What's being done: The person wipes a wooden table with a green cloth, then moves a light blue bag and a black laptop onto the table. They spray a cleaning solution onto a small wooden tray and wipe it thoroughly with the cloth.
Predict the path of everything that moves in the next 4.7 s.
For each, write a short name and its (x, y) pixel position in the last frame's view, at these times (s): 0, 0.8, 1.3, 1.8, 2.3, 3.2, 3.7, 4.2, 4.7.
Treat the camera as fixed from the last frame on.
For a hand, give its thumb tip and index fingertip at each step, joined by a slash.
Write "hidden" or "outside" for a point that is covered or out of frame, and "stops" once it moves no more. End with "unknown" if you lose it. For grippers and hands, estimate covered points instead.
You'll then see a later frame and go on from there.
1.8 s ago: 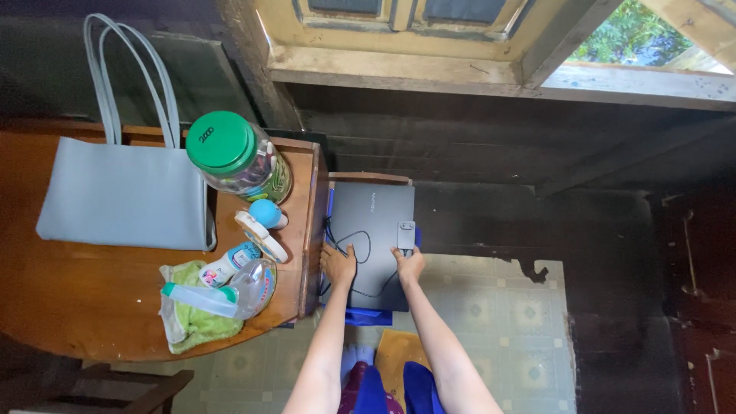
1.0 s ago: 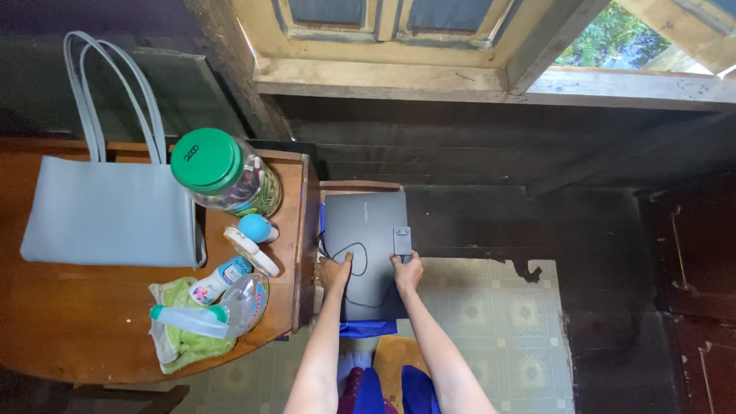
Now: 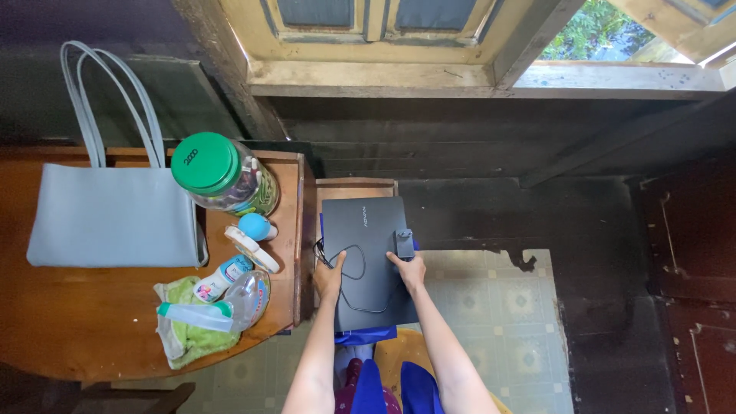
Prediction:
black laptop stacked with charger and blue bag: (368, 263) (381, 280) (379, 313) (356, 376) outside outside outside (100, 409) (64, 356)
left hand: (345, 250)/(327, 255) (351, 269)/(331, 268) (346, 311)/(321, 299) (319, 377)/(299, 363) outside outside outside outside outside
right hand: (387, 253)/(405, 255) (400, 274)/(414, 273) (404, 305)/(420, 298) (384, 371)/(401, 360) outside/(393, 405) outside outside (129, 391)/(180, 366) (93, 338)/(144, 323)

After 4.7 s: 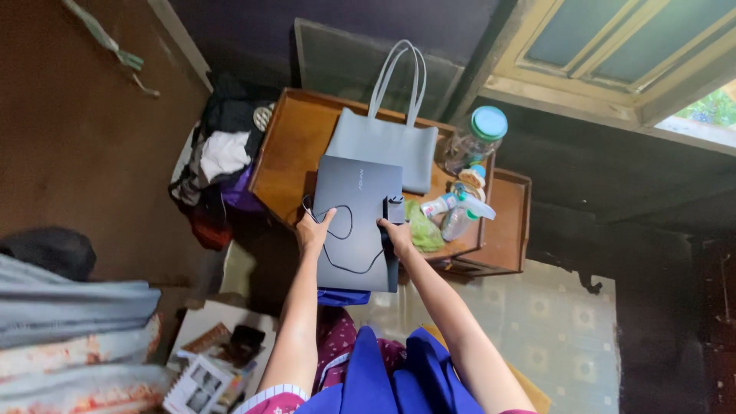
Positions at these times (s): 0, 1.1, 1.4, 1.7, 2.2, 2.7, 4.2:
black laptop stacked with charger and blue bag: (358, 224) (327, 172) (320, 161) (304, 154) (302, 158) (309, 158) (321, 157)
left hand: (334, 210)/(317, 216) (296, 142)/(283, 151) (289, 127)/(276, 136) (275, 119)/(261, 126) (275, 121)/(261, 129) (281, 120)/(268, 128) (295, 133)/(285, 136)
right hand: (375, 219)/(390, 225) (337, 160)/(354, 172) (328, 144)/(344, 158) (309, 136)/(324, 152) (306, 140)/(321, 154) (311, 136)/(328, 149) (325, 136)/(349, 143)

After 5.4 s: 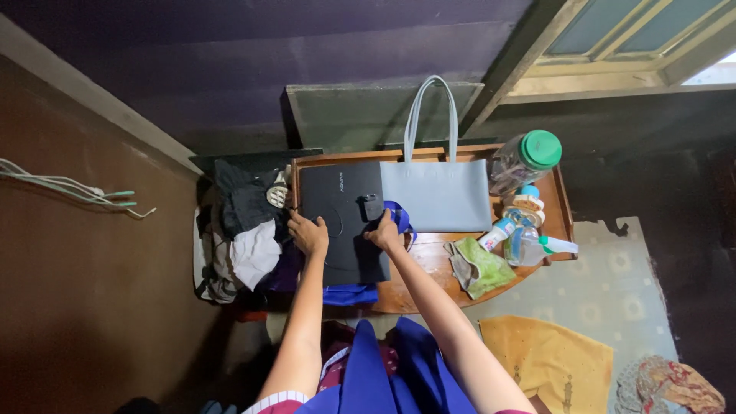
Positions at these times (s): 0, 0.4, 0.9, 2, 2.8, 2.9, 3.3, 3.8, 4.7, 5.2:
black laptop stacked with charger and blue bag: (343, 224) (347, 225) (353, 236) stops
green cloth: (480, 268) (480, 268) (480, 268) (489, 274) (501, 294) (513, 305) (556, 319) (600, 299) (642, 290) (657, 271)
clear spray bottle with green nozzle: (531, 247) (531, 247) (531, 247) (531, 247) (531, 247) (531, 247) (531, 247) (531, 247) (527, 262) (540, 264)
left hand: (318, 218)/(292, 211) (359, 220)/(351, 220) (392, 244)/(385, 245) (387, 262)/(380, 259) (433, 273)/(428, 273) (449, 278)/(444, 279) (483, 297)/(478, 299) (515, 290)/(511, 285) (545, 271)/(524, 257) (559, 272)/(541, 260)
right hand: (364, 235)/(387, 209) (391, 232)/(404, 224) (450, 241)/(455, 240) (479, 260)/(474, 255) (486, 270)/(485, 265) (495, 284)/(494, 278) (527, 298)/(525, 289) (577, 277)/(575, 272) (610, 278)/(611, 271) (617, 259)/(621, 270)

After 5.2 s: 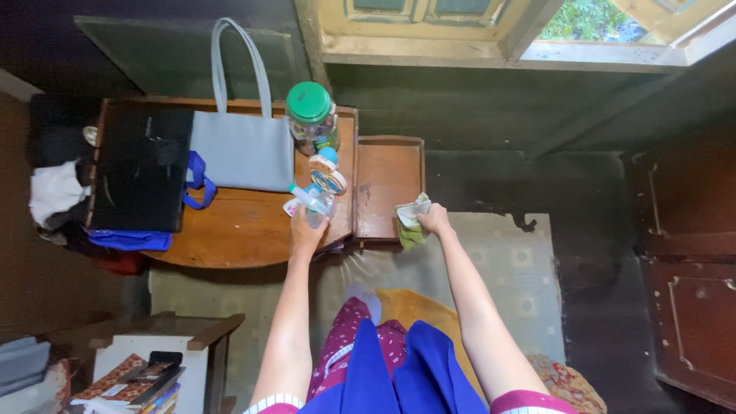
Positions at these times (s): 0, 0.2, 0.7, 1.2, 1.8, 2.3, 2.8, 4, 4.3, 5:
green cloth: (412, 222) (385, 215) (333, 206) (332, 203) (338, 215) (338, 215) (350, 196) (354, 189) stops
clear spray bottle with green nozzle: (316, 210) (316, 210) (300, 214) (299, 213) (334, 201) (389, 213) (445, 229) stops
small white and blue bottle: (293, 206) (293, 206) (293, 206) (293, 206) (293, 206) (293, 206) (306, 212) (337, 180) stops
left hand: (331, 219)/(308, 203) (327, 225)/(306, 205) (310, 231)/(289, 211) (308, 232)/(289, 213) (342, 218)/(323, 196) (384, 219)/(370, 199) (344, 201)/(340, 192) (348, 212)/(340, 194) stops
right hand: (420, 218)/(422, 230) (395, 204)/(404, 205) (348, 196)/(356, 189) (354, 197)/(357, 183) (345, 197)/(349, 177) (374, 174)/(380, 168) (421, 180)/(426, 191) (426, 181)/(432, 195) (431, 182)/(432, 195) (426, 181)/(427, 189)

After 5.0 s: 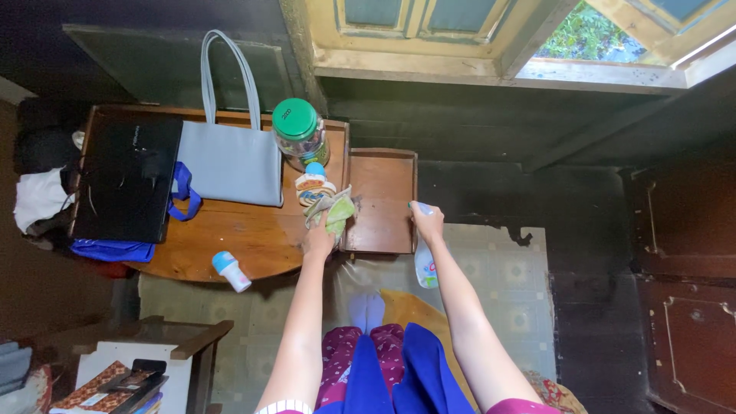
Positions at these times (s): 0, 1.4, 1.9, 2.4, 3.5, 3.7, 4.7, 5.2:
clear spray bottle with green nozzle: (427, 254) (431, 252) (419, 244) (415, 246) (414, 241) stops
left hand: (332, 232)/(325, 211) (331, 232)/(325, 212) (327, 214)/(319, 213) stops
right hand: (410, 205)/(412, 212) (408, 199)/(416, 213) (417, 192)/(414, 203) (413, 201)/(411, 209) (413, 196)/(410, 204) (423, 197)/(419, 204) (400, 200)/(402, 207) (391, 208)/(396, 216)

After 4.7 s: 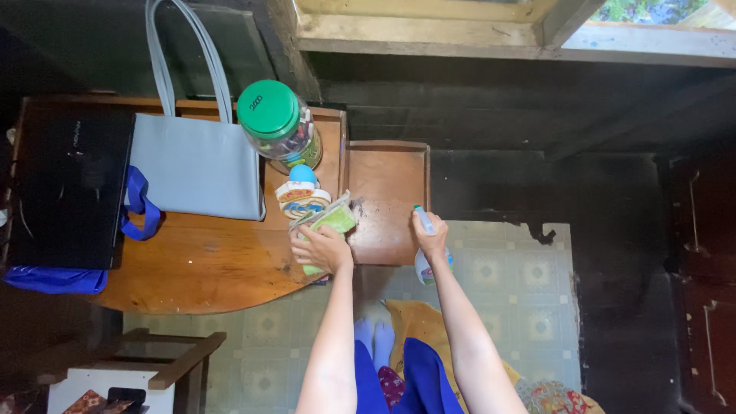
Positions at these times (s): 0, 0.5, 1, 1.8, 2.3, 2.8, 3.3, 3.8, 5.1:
green cloth: (328, 225) (329, 226) (333, 226) (376, 250) (376, 265) stops
clear spray bottle with green nozzle: (429, 253) (428, 261) (433, 267) (448, 267) (447, 262) stops
left hand: (319, 231)/(310, 229) (319, 231)/(310, 229) (322, 230)/(317, 229) (386, 240)/(380, 236) (383, 245)/(375, 248) stops
right hand: (414, 212)/(417, 220) (404, 223)/(410, 231) (408, 223)/(415, 237) (429, 221)/(435, 238) (433, 216)/(434, 228) (438, 212)/(436, 225) (435, 218)/(434, 231) (448, 214)/(442, 223) (431, 222)/(433, 234)

